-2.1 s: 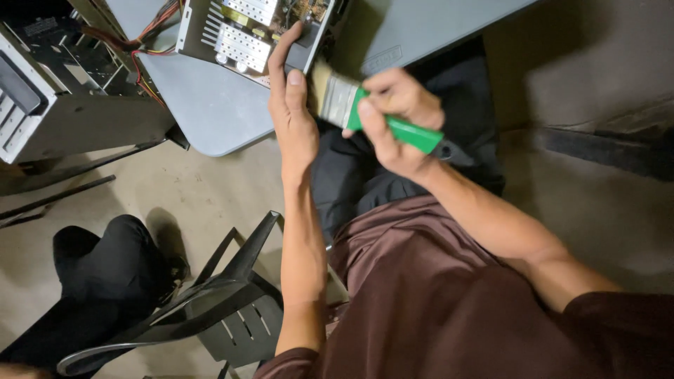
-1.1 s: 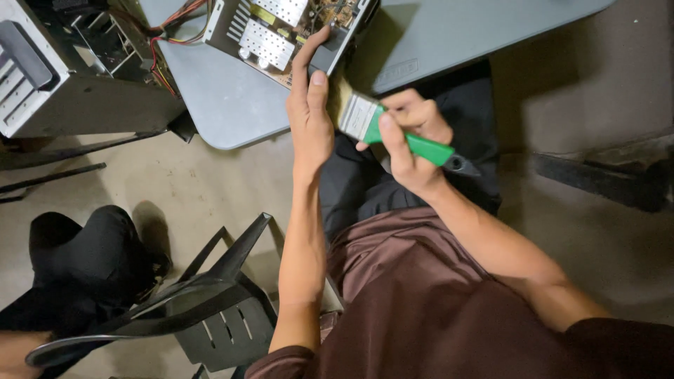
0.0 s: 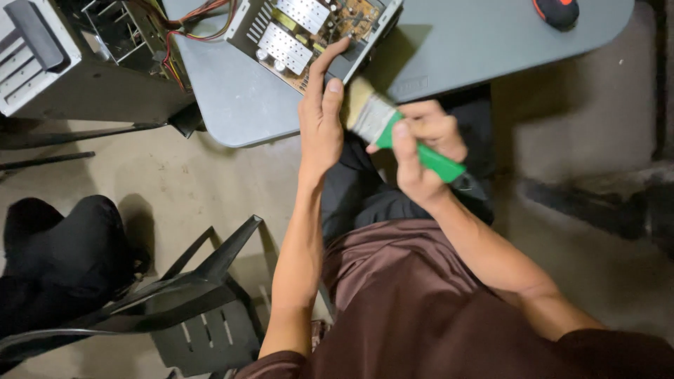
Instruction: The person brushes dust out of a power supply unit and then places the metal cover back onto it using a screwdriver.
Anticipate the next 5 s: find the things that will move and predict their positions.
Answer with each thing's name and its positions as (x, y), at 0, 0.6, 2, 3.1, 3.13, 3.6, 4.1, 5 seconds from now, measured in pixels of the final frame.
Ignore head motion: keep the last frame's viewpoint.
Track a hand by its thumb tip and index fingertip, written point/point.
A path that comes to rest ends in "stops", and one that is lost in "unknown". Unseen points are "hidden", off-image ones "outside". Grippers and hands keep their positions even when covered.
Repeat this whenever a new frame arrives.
green-handled paintbrush: (405, 139) (433, 114) (422, 115) (403, 137) (405, 133) (404, 136) (402, 138) (398, 134)
right hand: (402, 119)/(380, 136) (428, 97)/(438, 109) (436, 103)/(440, 116) (410, 123)/(421, 133) (413, 119)/(423, 129) (410, 125)/(420, 131) (409, 128)/(419, 132) (397, 127)/(403, 126)

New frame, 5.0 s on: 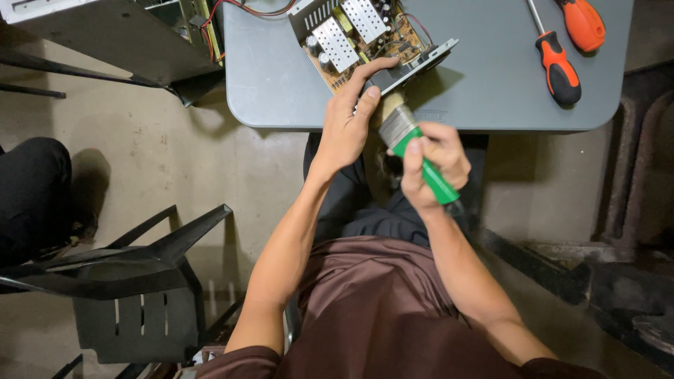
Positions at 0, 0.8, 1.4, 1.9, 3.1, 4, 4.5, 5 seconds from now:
green-handled paintbrush: (415, 152) (415, 154) (414, 157) (426, 151) (441, 139) (445, 126) (436, 136) (437, 163)
right hand: (416, 145)/(421, 146) (411, 146)/(415, 150) (415, 136)/(417, 142) (423, 130)/(430, 140) (444, 129)/(448, 142) (446, 117)/(452, 133) (442, 119)/(444, 133) (421, 147)/(426, 163)

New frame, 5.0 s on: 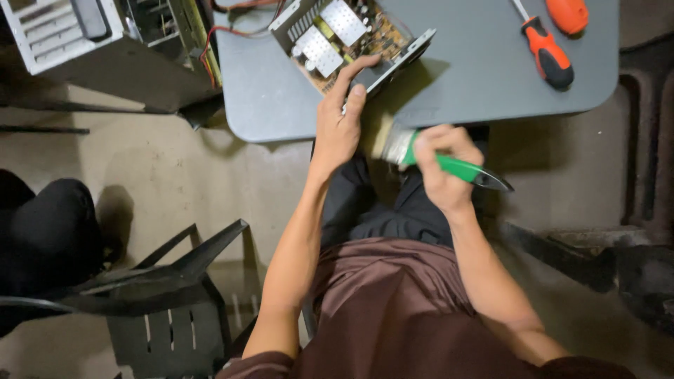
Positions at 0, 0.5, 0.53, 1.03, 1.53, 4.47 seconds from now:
green-handled paintbrush: (430, 156) (425, 141) (422, 148) (445, 146) (429, 137) (407, 123)
power supply unit with circuit board: (349, 46) (355, 45) (358, 48) (354, 48) (350, 43) (350, 136)
left hand: (361, 86)/(378, 61) (363, 87)/(382, 63) (362, 87)/(382, 63) (362, 87)/(381, 64) (363, 87)/(381, 63) outside
right hand: (412, 142)/(419, 156) (435, 120)/(433, 137) (435, 120)/(433, 137) (427, 127)/(435, 141) (432, 118)/(429, 132) outside

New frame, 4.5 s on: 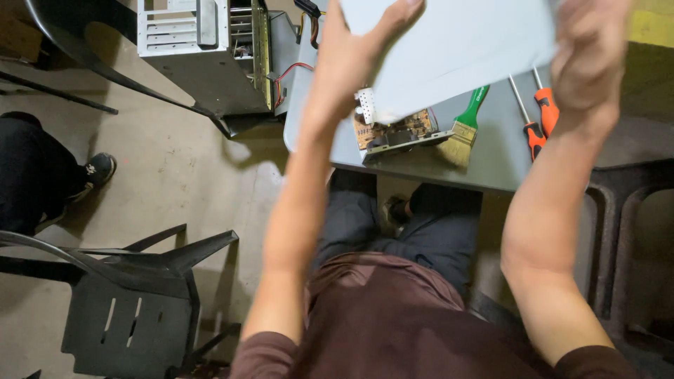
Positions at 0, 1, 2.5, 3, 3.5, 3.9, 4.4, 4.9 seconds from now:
gray metal cover: (448, 44) (448, 22) (401, 110) stops
left hand: outside outside/(369, 23) (351, 74)/(332, 92) (334, 72)/(325, 93) (341, 68)/(328, 92) (339, 71)/(349, 78) stops
right hand: (560, 19)/outside outside (426, 55)/(429, 51) (415, 57)/(423, 50) (414, 55)/(436, 55) (417, 54)/(436, 55) (414, 50)/(422, 50) (415, 52)/(413, 51)

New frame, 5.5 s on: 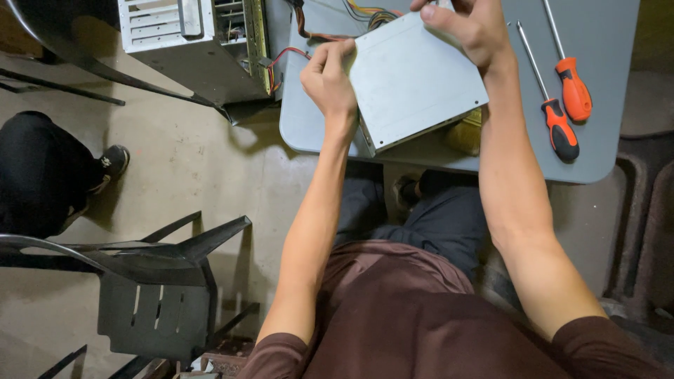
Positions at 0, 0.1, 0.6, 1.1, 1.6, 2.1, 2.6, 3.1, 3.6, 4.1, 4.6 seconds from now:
power supply unit with circuit board: (416, 133) (416, 133) (416, 133) (416, 133) (416, 133) (416, 133) (415, 108) (413, 111) (410, 104) (405, 100) (401, 93)
gray metal cover: (415, 79) (415, 82) (411, 88) (407, 94) (405, 97) (405, 95) (404, 93) (406, 102) (402, 96) (401, 91) (402, 81)
left hand: (344, 46)/(354, 52) (344, 47)/(355, 52) (345, 60)/(346, 45) (345, 70)/(358, 62) (349, 70)/(354, 53) (419, 163)/(390, 93) (405, 148)/(398, 104) (396, 156)/(374, 85) (392, 150)/(378, 84) (385, 140)/(395, 96) (395, 146)/(371, 78)
right hand: (423, 16)/(420, 8) (422, 17)/(420, 9) (419, 23)/(407, 25) (412, 39)/(404, 37) (412, 48)/(407, 37) (451, 83)/(459, 33) (456, 92)/(477, 23) (437, 164)/(437, 47) (427, 159)/(440, 64) (420, 154)/(433, 89) (437, 139)/(453, 39)

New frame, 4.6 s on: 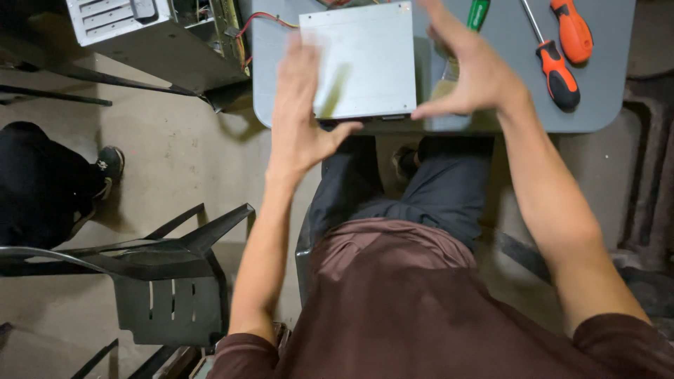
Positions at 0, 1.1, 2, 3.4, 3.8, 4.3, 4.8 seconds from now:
power supply unit with circuit board: (358, 74) (358, 74) (353, 61) (367, 64) (369, 74) stops
gray metal cover: (358, 60) (358, 60) (354, 48) (366, 51) (369, 61) stops
left hand: (367, 125)/(330, 55) (317, 91)/(265, 62) (332, 63)/(284, 27) (304, 59)/(287, 39) (348, 131)/(300, 13) (346, 132)/(311, 10) (364, 137)/(313, 26)
right hand: (412, 112)/outside (411, 37)/(420, 6) (419, 73)/(418, 37) (383, 46)/outside (344, 89)/(329, 2) (358, 97)/(346, 9) (326, 98)/outside

